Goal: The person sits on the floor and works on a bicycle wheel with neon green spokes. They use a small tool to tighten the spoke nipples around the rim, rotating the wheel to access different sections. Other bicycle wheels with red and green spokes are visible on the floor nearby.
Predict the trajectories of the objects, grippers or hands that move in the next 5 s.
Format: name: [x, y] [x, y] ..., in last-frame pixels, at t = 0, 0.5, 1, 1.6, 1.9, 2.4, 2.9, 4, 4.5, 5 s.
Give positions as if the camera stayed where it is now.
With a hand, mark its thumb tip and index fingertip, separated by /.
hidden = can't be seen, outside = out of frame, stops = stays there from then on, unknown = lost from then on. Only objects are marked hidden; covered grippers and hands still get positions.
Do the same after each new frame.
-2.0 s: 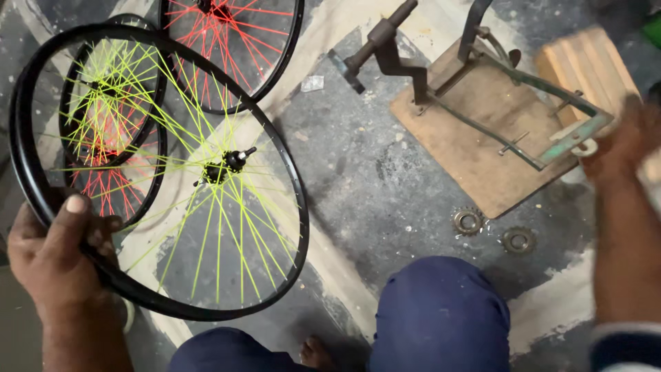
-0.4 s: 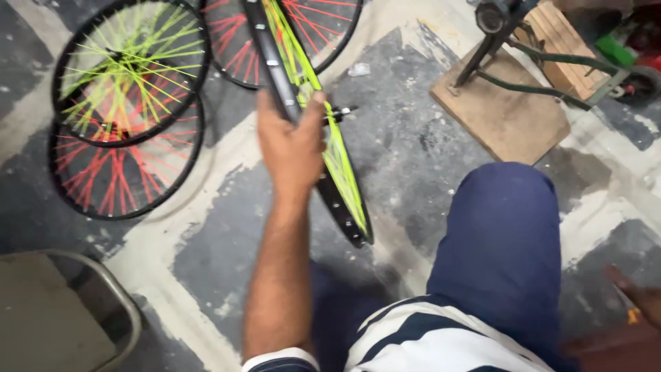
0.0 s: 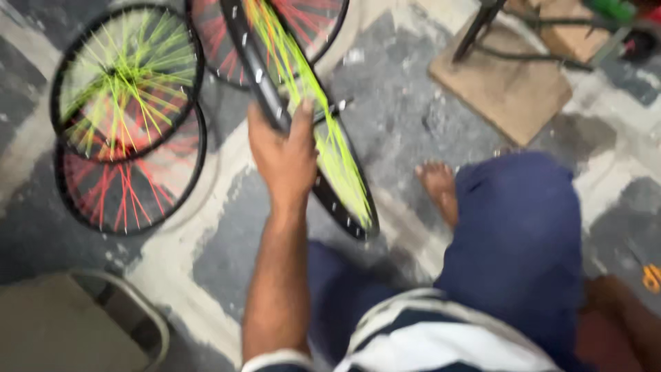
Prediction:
black bicycle wheel with neon green spokes: [305, 109] [289, 137] [288, 131] [291, 116] [284, 112] [277, 135] [289, 142] [284, 150] [279, 153] [283, 161]
metal truing stand on a wooden base: [503, 72] [503, 72] [503, 72] [503, 72] [503, 72] [503, 72] [486, 54] [451, 84] stops
left hand: [311, 115]/[294, 116] [282, 158]/[259, 156] [263, 158]/[243, 152] [267, 160]/[247, 151] [273, 158]/[253, 153] [262, 173]/[246, 175] [272, 185]/[255, 190] [274, 205]/[258, 207] [285, 194]/[269, 197] [294, 200]/[277, 200]
right hand: [568, 280]/[577, 274] [507, 257]/[513, 250] [448, 232]/[451, 224] [412, 207]/[414, 199] [422, 211]/[422, 202] [483, 185]/[484, 179] [551, 38]/[542, 44] outside unknown

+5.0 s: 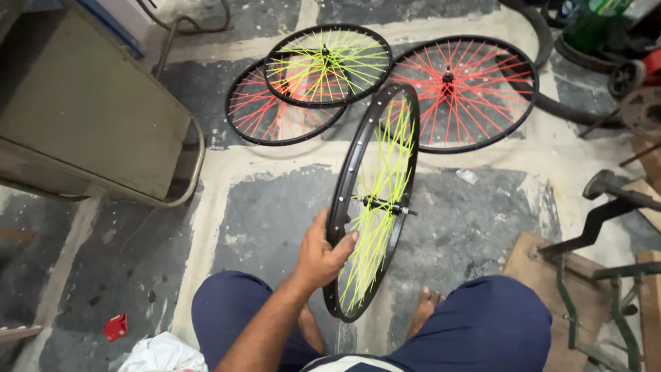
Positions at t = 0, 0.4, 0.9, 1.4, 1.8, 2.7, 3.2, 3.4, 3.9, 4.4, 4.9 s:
black bicycle wheel with neon green spokes: [376, 204] [367, 206] [356, 219] [361, 235] [354, 246] [385, 236] [397, 240] [394, 240] [388, 244] [394, 246] [389, 257]
small round silver spoke wrench: hidden hidden hidden hidden [436, 210] [421, 219] [427, 224] [423, 217] [444, 214] [426, 219] [423, 215]
left hand: [355, 234]/[344, 220] [352, 233]/[343, 220] [345, 245]/[337, 231] [345, 279]/[335, 264] [335, 283]/[317, 249] [349, 320]/[337, 279] [361, 315]/[357, 276] [353, 324]/[350, 288] [350, 298]/[341, 256] [348, 334]/[343, 291] [361, 318]/[354, 266]

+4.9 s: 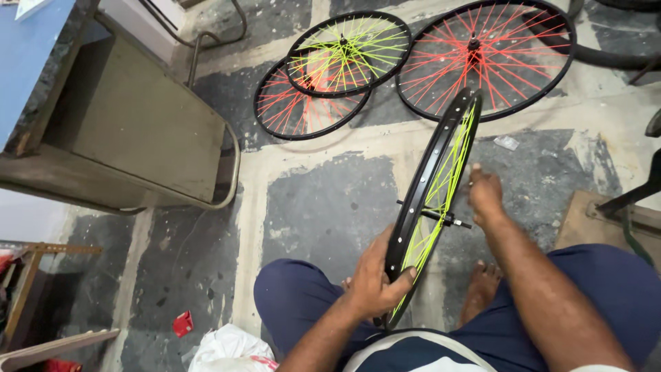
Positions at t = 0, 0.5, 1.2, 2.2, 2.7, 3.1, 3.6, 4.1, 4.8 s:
black bicycle wheel with neon green spokes: [434, 210] [434, 216] [387, 231] [376, 227] [378, 228] [374, 229] [373, 228] [373, 233] [367, 232]
small round silver spoke wrench: [461, 181] [457, 176] [403, 206] [350, 250] [347, 243] [349, 245] [353, 245] [377, 249] [378, 256]
left hand: [411, 270]/[400, 222] [404, 285]/[383, 237] [344, 196]/[345, 181] [319, 175]/[334, 185] [317, 174]/[338, 186] [320, 174]/[338, 185] [326, 170]/[352, 181] [349, 165]/[386, 173] [333, 167]/[368, 167]
right hand: [477, 164]/[472, 174] [464, 158]/[459, 166] [404, 191]/[408, 198] [357, 251]/[353, 238] [355, 253]/[347, 243] [351, 259]/[349, 244] [355, 258]/[355, 243] [379, 252]/[374, 250] [371, 263]/[368, 246]

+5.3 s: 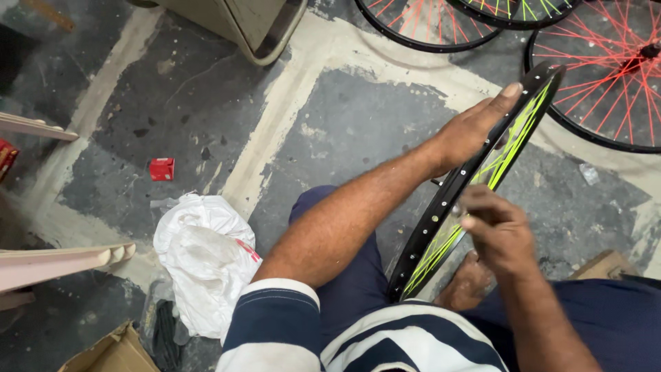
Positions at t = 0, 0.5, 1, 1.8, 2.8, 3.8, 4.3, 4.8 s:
black bicycle wheel with neon green spokes: [475, 184] [479, 185] [478, 181] [481, 182] [486, 181] [482, 187] [495, 175] [486, 168]
small round silver spoke wrench: [459, 211] [462, 211] [460, 212] [462, 214] [467, 211] [467, 213] [487, 207] [464, 209]
left hand: [513, 88]/[519, 105] [516, 90]/[526, 104] [519, 90]/[526, 112] [523, 91]/[522, 117] [528, 95]/[524, 128] [537, 107]/[523, 92] [520, 97]/[520, 116] [514, 94]/[509, 116]
right hand: [452, 225]/[458, 201] [450, 218]/[454, 201] [446, 221]/[450, 196] [455, 219]/[457, 195] [462, 220]/[455, 194] [460, 218]/[459, 203] [484, 225]/[484, 212] [467, 211]/[464, 202]

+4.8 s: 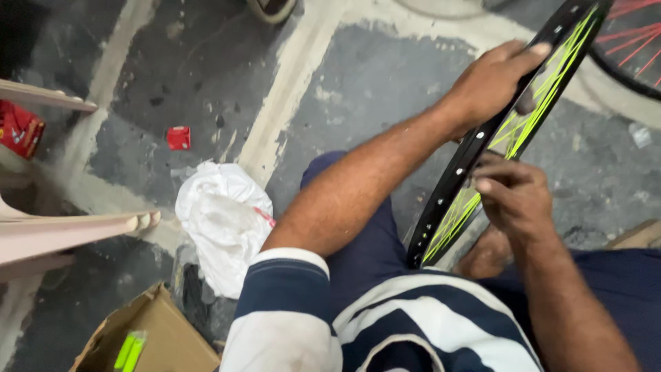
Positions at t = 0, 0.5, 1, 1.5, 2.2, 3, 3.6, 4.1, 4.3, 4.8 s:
left hand: [541, 46]/[534, 73] [547, 49]/[538, 78] [543, 47]/[537, 75] [547, 51]/[535, 80] [543, 50]/[536, 74] [552, 53]/[541, 81] [548, 54]/[539, 81] [553, 53]/[541, 81] stops
right hand: [478, 182]/[475, 173] [488, 177]/[480, 169] [462, 186]/[469, 165] [453, 189]/[458, 163] [457, 191]/[464, 169] [469, 196]/[472, 174] [461, 193]/[462, 162] [481, 187]/[480, 175] [458, 192]/[462, 167] [465, 199]/[462, 157]

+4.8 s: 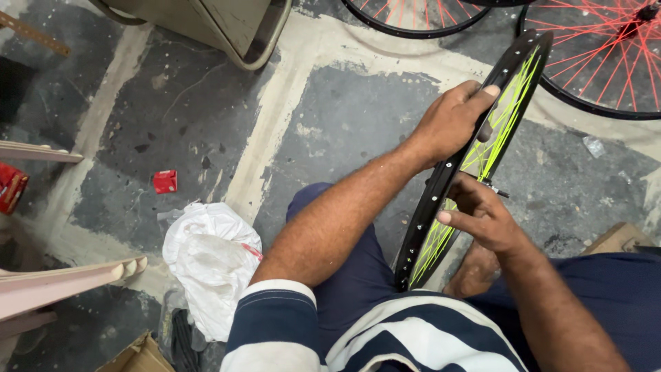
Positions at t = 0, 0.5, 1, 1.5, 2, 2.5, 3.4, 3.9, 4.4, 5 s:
black bicycle wheel with neon green spokes: [472, 162] [473, 161] [474, 161] [477, 160] [511, 176] [533, 177] [521, 168] [528, 177] [512, 189] [524, 201]
small round silver spoke wrench: [447, 205] [445, 203] [447, 205] [460, 190] [581, 26] [610, 32] [622, 10] [625, 13] [608, 33] [607, 52]
left hand: [495, 90]/[490, 113] [495, 88]/[491, 113] [497, 90]/[491, 114] [506, 95]/[500, 113] [523, 146]/[528, 134] [497, 211]/[515, 203] [542, 142]/[553, 133] [545, 150]/[556, 140] [536, 173]/[548, 166] [514, 226]/[515, 183]
right hand: [440, 219]/[433, 180] [449, 198]/[449, 194] [453, 199]/[449, 187] [465, 199]/[467, 187] [585, 37]/[610, 35] [603, 48]/[632, 37] [613, 23]/[630, 19] [615, 25]/[636, 22] [599, 49]/[624, 43] [595, 67]/[615, 57]

